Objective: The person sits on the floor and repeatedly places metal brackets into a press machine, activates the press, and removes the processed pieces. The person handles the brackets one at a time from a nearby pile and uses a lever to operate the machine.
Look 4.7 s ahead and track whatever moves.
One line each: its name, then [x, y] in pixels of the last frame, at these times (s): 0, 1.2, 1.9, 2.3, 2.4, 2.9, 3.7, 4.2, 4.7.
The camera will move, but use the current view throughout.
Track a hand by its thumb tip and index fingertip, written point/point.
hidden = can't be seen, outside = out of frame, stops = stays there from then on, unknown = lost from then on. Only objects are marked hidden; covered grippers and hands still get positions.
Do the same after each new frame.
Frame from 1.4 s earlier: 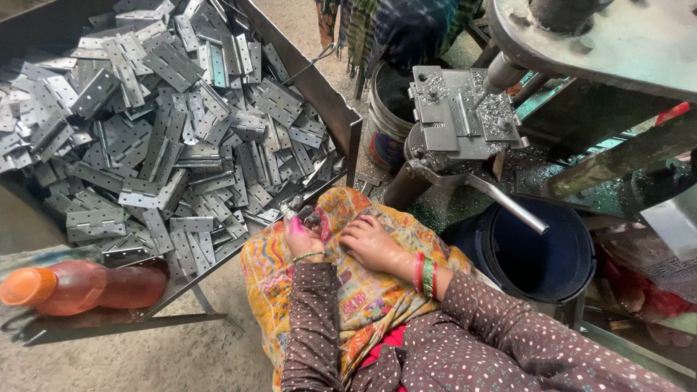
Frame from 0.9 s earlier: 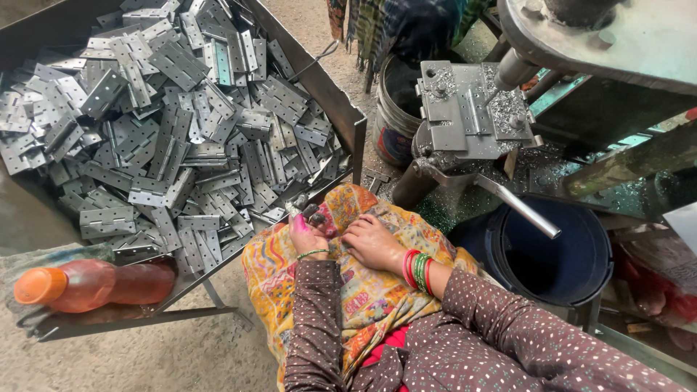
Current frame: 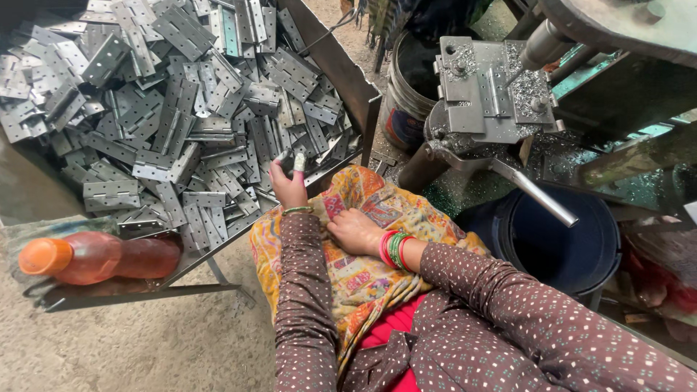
left hand: [298, 167]/[283, 159] [296, 165]/[285, 160] [280, 166]/[272, 162] stops

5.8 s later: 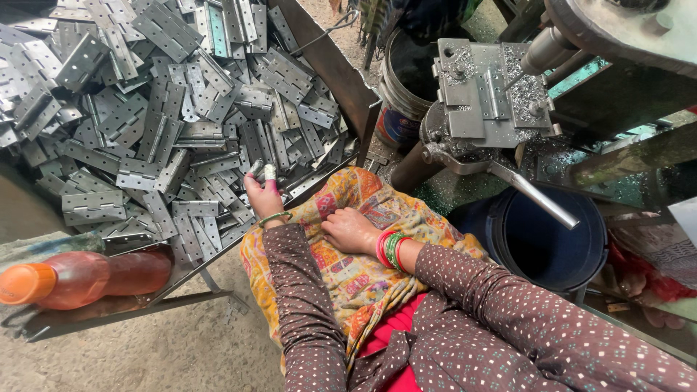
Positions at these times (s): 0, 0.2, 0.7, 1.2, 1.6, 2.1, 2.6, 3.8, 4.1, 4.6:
left hand: [268, 170]/[259, 167] [268, 171]/[258, 167] [269, 172]/[257, 166] [269, 173]/[257, 167] [268, 173]/[255, 166] [267, 174]/[253, 168] [267, 173]/[253, 168] [242, 190]/[219, 192] [256, 191]/[234, 180] [257, 179]/[246, 171]

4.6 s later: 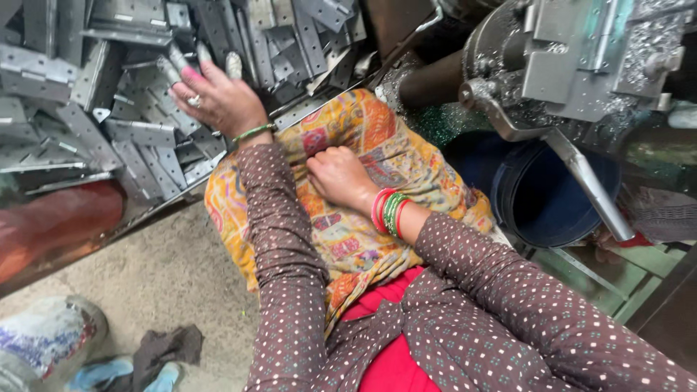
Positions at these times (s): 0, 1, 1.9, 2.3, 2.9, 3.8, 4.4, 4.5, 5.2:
metal press lever: [566, 152] [566, 152] [566, 152] [566, 152] [545, 150] [542, 157] [537, 150] [532, 148] [524, 150]
steel hinge bracket: [604, 33] [604, 33] [604, 33] [604, 33] [604, 33] [599, 54] [610, 47] [609, 47] [602, 44]
left hand: [224, 77]/[206, 63] [223, 70]/[194, 53] [209, 97]/[192, 91] [209, 117]/[187, 108] [370, 136]/[349, 105] [558, 95]/[560, 70] [562, 94]/[564, 69] [562, 92]/[563, 69] [562, 85]/[566, 54]
right hand: [310, 178]/[318, 173] [300, 176]/[309, 169] [302, 202]/[310, 192] [379, 237]/[377, 227] [542, 186]/[561, 179] [536, 184]/[551, 179] [539, 178]/[553, 172] [531, 179]/[546, 172] [522, 183]/[543, 176]

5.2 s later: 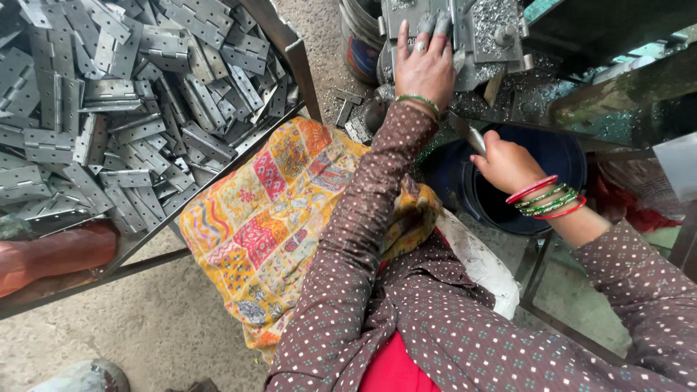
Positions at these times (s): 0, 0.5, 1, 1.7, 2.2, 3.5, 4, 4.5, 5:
metal press lever: [466, 131] [445, 146] [458, 144] [457, 142] [455, 142] [451, 143] [446, 148] [449, 145] [455, 140]
steel hinge bracket: [452, 20] [447, 27] hidden hidden hidden hidden hidden hidden [449, 67]
left hand: [449, 61]/[443, 39] [448, 54]/[442, 30] [340, 161]/[395, 109] [321, 198]/[371, 125] [426, 125]/[425, 83] [444, 58]/[433, 47] unknown
right hand: [472, 160]/[492, 149] [451, 173]/[466, 168] [463, 171]/[485, 163] [461, 171]/[484, 161] [460, 172]/[481, 162] [457, 174]/[475, 167] [449, 177]/[466, 169] [453, 174]/[471, 164] [459, 166]/[476, 148]

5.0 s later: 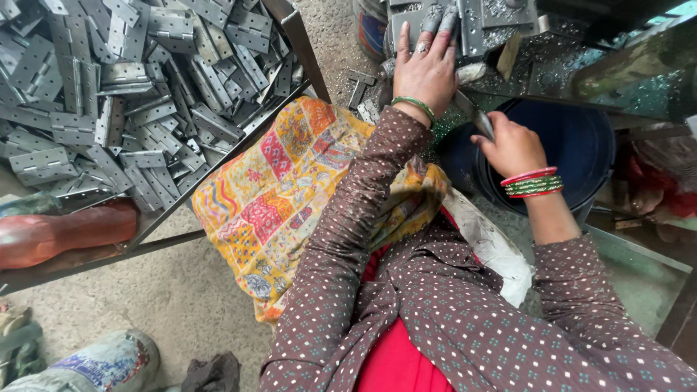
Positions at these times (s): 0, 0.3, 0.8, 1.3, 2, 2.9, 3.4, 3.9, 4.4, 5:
steel hinge bracket: [460, 27] [459, 12] [456, 9] [454, 3] [453, 3] [459, 17] [468, 42] outside [433, 9] [451, 32]
left hand: [455, 66]/[449, 33] [452, 35]/[449, 13] [451, 28]/[451, 1] [453, 28]/[450, 6] [449, 29]/[446, 8] [444, 46]/[446, 32] [449, 74]/[453, 33] [460, 24]/[466, 12] [429, 47]/[417, 18] [459, 68]/[447, 46]
right hand: [473, 137]/[492, 118] [472, 138]/[493, 119] [473, 139]/[494, 124] [467, 144]/[487, 135] [466, 142]/[486, 132] [466, 142]/[488, 130] [476, 141]/[494, 123] [477, 144]/[493, 127] [476, 147]/[497, 137] [472, 146]/[490, 142]

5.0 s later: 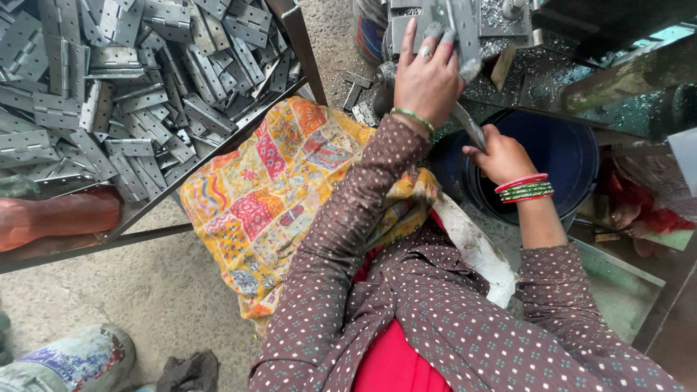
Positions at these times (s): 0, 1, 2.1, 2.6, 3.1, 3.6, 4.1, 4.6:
metal press lever: [465, 120] [457, 136] [460, 130] [454, 130] [456, 126] [453, 114] [434, 118] [362, 189]
steel hinge bracket: [454, 33] [454, 25] [452, 22] [453, 12] [409, 27] [357, 45] stops
left hand: [459, 70]/[448, 47] [456, 41]/[452, 16] [459, 43]/[451, 18] [460, 35]/[449, 12] unknown
right hand: [466, 149]/[484, 145] [456, 158]/[471, 150] [460, 160]/[479, 150] [452, 158]/[465, 152] [458, 150]/[471, 148] [473, 142]/[487, 127] [469, 143]/[484, 130] [372, 167]/[378, 140]

